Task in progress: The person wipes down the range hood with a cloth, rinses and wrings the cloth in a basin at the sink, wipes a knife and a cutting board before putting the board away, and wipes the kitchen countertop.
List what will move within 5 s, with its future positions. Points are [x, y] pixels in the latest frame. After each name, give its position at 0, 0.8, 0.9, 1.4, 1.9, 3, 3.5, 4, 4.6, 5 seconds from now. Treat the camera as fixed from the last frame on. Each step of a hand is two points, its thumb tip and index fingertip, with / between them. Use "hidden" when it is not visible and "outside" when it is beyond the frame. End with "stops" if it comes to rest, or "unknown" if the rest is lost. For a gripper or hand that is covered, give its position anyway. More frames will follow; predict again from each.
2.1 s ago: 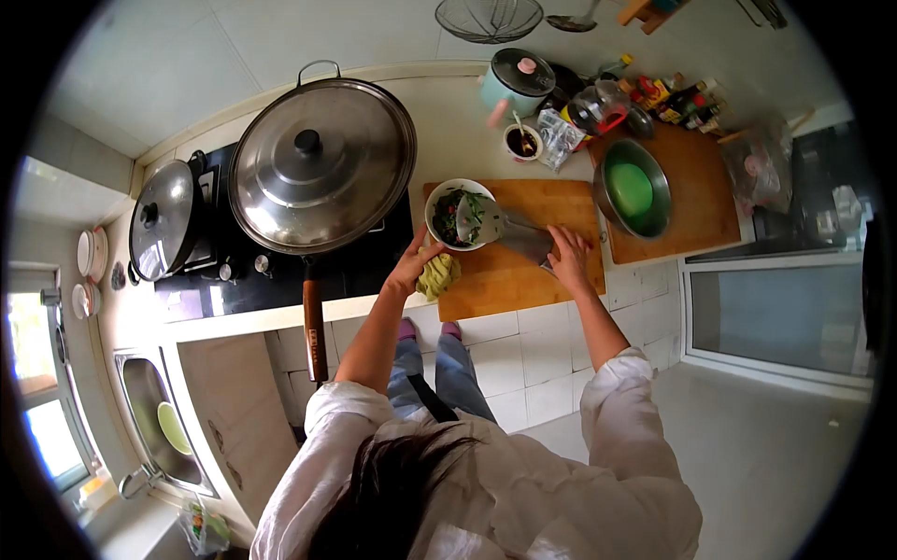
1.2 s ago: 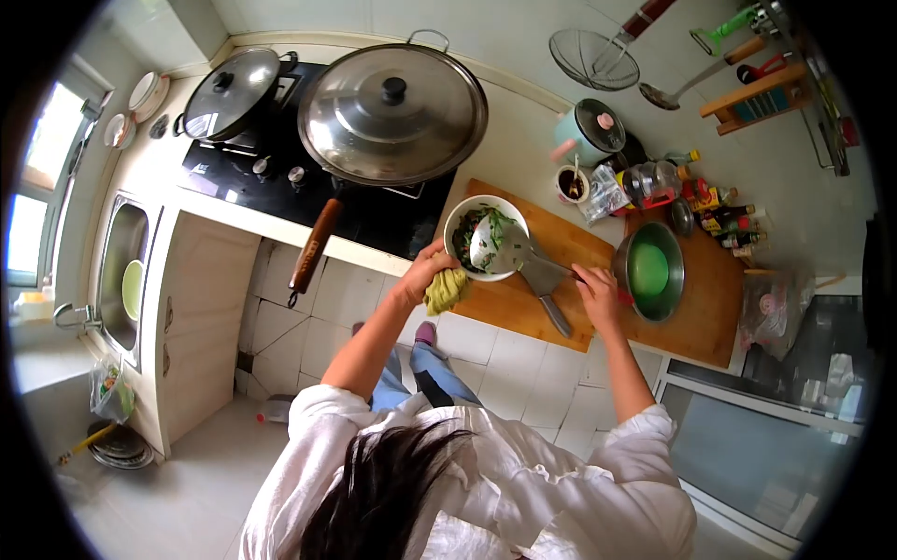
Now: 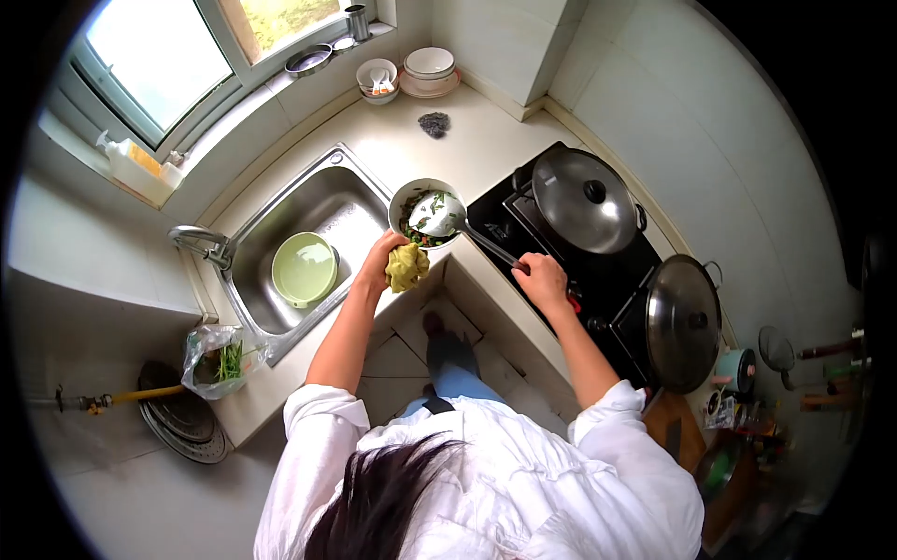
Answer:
white bowl of chopped greens: [426, 214] [412, 145] [417, 147] stops
metal ladle with red handle: [474, 234] [443, 166] [448, 169] [466, 182] stops
yellow-green cloth: [406, 266] [395, 176] [399, 177] [401, 200] [545, 386] [661, 523] [684, 514] [705, 486] [730, 478] [729, 464]
steel cleaver: [669, 453] [669, 453] [669, 453] [669, 453] [669, 453] [669, 453] [675, 450] [693, 466] [700, 482] [696, 488]
left hand: [405, 238]/[412, 232] [396, 158]/[401, 153] [400, 158]/[406, 154] [398, 177]/[408, 182] [537, 389]/[559, 368] [664, 482]/[655, 476] [666, 481]/[663, 474] [676, 501]/[677, 492] [692, 513]/[691, 505] [685, 515]/[684, 508]
right hand: [517, 272]/[523, 267] [468, 188]/[472, 184] [471, 191]/[475, 187] [444, 213]/[458, 195] [554, 395]/[573, 374] [656, 529]/[667, 522] [682, 523]/[688, 509] [697, 499]/[709, 483] [707, 496]/[719, 488] [718, 474]/[727, 470]

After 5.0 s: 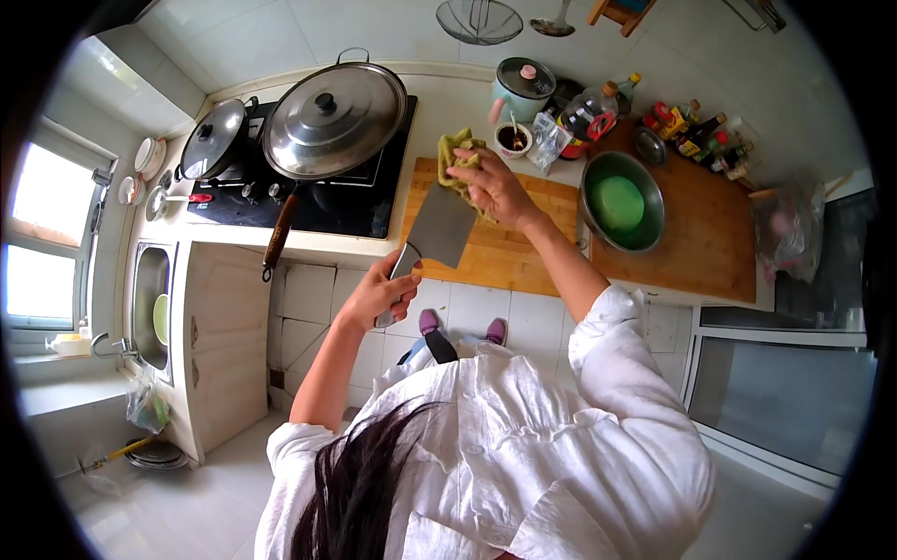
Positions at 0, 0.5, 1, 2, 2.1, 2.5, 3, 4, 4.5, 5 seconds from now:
yellow-green cloth: [461, 162] [489, 213] [489, 225] [481, 246] [467, 243] [472, 244] [490, 251] [553, 262] [550, 289] [508, 341]
steel cleaver: [437, 232] [448, 212] [424, 186] [283, 304] [252, 289] [223, 227] [247, 202] [237, 213] stops
light bamboo cutting board: [491, 227] [491, 227] [491, 227] [491, 227] [491, 227] [491, 227] [491, 227] [493, 231] [469, 259] [424, 307]
left hand: [420, 279]/[419, 271] [418, 260]/[428, 273] [430, 260]/[419, 251] [303, 336]/[292, 332] [276, 306]/[265, 305] [250, 240]/[234, 240] [269, 214]/[255, 222] [431, 265]/[436, 266] [468, 308]/[464, 293] [415, 375]/[409, 354]
right hand: [475, 188]/[461, 172] [491, 203]/[475, 191] [504, 210]/[492, 188] [502, 231]/[488, 223] [489, 228]/[475, 222] [494, 233]/[482, 225] [506, 229]/[495, 221] [567, 263]/[577, 252] [570, 293]/[573, 278] [522, 335]/[513, 320]

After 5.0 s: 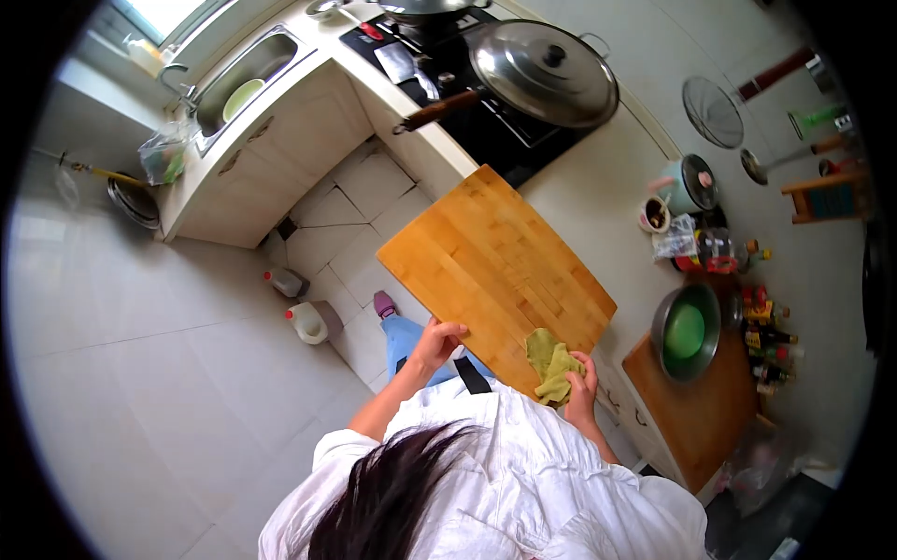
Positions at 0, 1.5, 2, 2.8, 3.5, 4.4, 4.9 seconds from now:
yellow-green cloth: [554, 367] [155, 100] [186, 61] [183, 72] [210, 91] [197, 73] [201, 114]
light bamboo cutting board: [498, 280] [203, 106] [203, 106] [195, 114] [190, 116] [173, 134] [169, 210]
left hand: [461, 330]/[466, 307] [180, 96]/[176, 100] [186, 91]/[183, 93] [177, 98]/[172, 101] [170, 103]/[165, 111] [159, 116]/[151, 125] [132, 190]/[126, 200]
right hand: [569, 371]/[572, 354] [160, 105]/[150, 107] [179, 67]/[179, 71] [171, 70]/[170, 76] [216, 81]/[219, 82] [194, 85]/[195, 83] [212, 96]/[213, 91]

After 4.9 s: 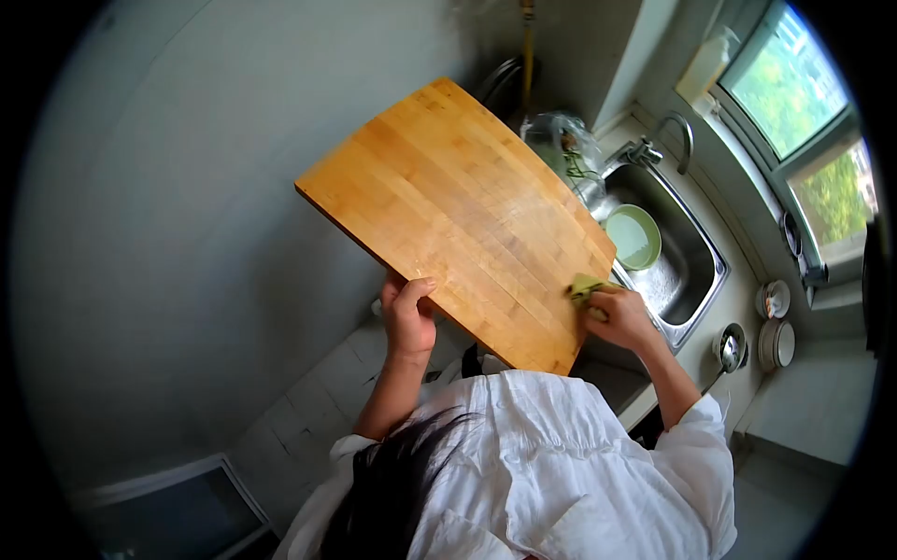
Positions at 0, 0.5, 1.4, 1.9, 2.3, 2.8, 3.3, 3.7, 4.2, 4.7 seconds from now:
yellow-green cloth: [589, 291] [366, 380] [160, 457] [155, 524] [154, 541] outside outside outside outside outside
light bamboo cutting board: [462, 231] [235, 319] [191, 480] [186, 528] [187, 545] outside outside stops
left hand: [427, 283]/[420, 254] [221, 441]/[206, 420] [211, 513]/[211, 502] [198, 541]/[195, 530] [192, 545]/[189, 537] outside outside outside outside outside
right hand: [610, 313]/[618, 311] [348, 370]/[342, 339] [162, 466]/[161, 464] [158, 532]/[160, 532] [159, 549]/[161, 550] outside outside outside outside outside

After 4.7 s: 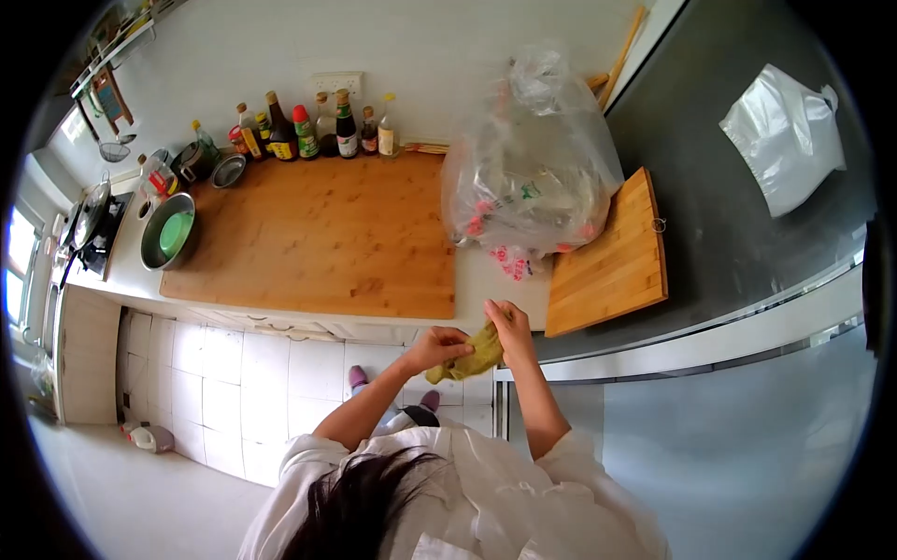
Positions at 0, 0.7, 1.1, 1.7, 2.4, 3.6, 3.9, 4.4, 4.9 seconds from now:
yellow-green cloth: [469, 357] [315, 306] [391, 258] [237, 201] [245, 267] [150, 238] [153, 251] [146, 248] [146, 248]
metal basin with green inside: [170, 232] [170, 232] [170, 232] [170, 232] [156, 257] [125, 257] stops
left hand: [471, 353]/[473, 346] [286, 331]/[292, 319] [219, 317]/[229, 318] [155, 261]/[163, 266] [140, 288]/[144, 289] [108, 281]/[113, 283] [99, 286]/[108, 290] [84, 307]/[91, 309] [79, 297]/[84, 296]
right hand: [491, 304]/[492, 317] [326, 300]/[322, 296] [358, 261]/[381, 250] [225, 230]/[226, 213] [223, 281]/[228, 266] [142, 250]/[137, 237] [146, 235]/[149, 231] [136, 241]/[140, 240] [142, 212]/[146, 206]

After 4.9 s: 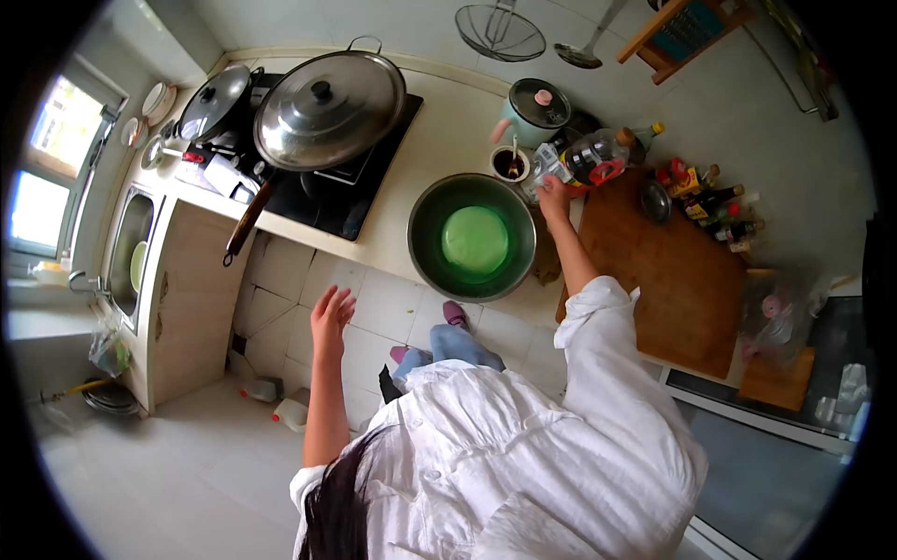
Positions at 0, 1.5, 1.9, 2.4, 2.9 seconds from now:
small white sauce cup with spoon: [510, 164] [458, 165] [460, 143] [458, 132] [458, 132]
left hand: [337, 296]/[336, 286] [452, 134]/[448, 143] [453, 108]/[452, 116] [460, 106]/[454, 113] [420, 236]/[408, 236]
right hand: [538, 185]/[544, 177] [492, 158]/[483, 149] [490, 144]/[488, 133] [531, 176]/[527, 166] [532, 254]/[530, 251]

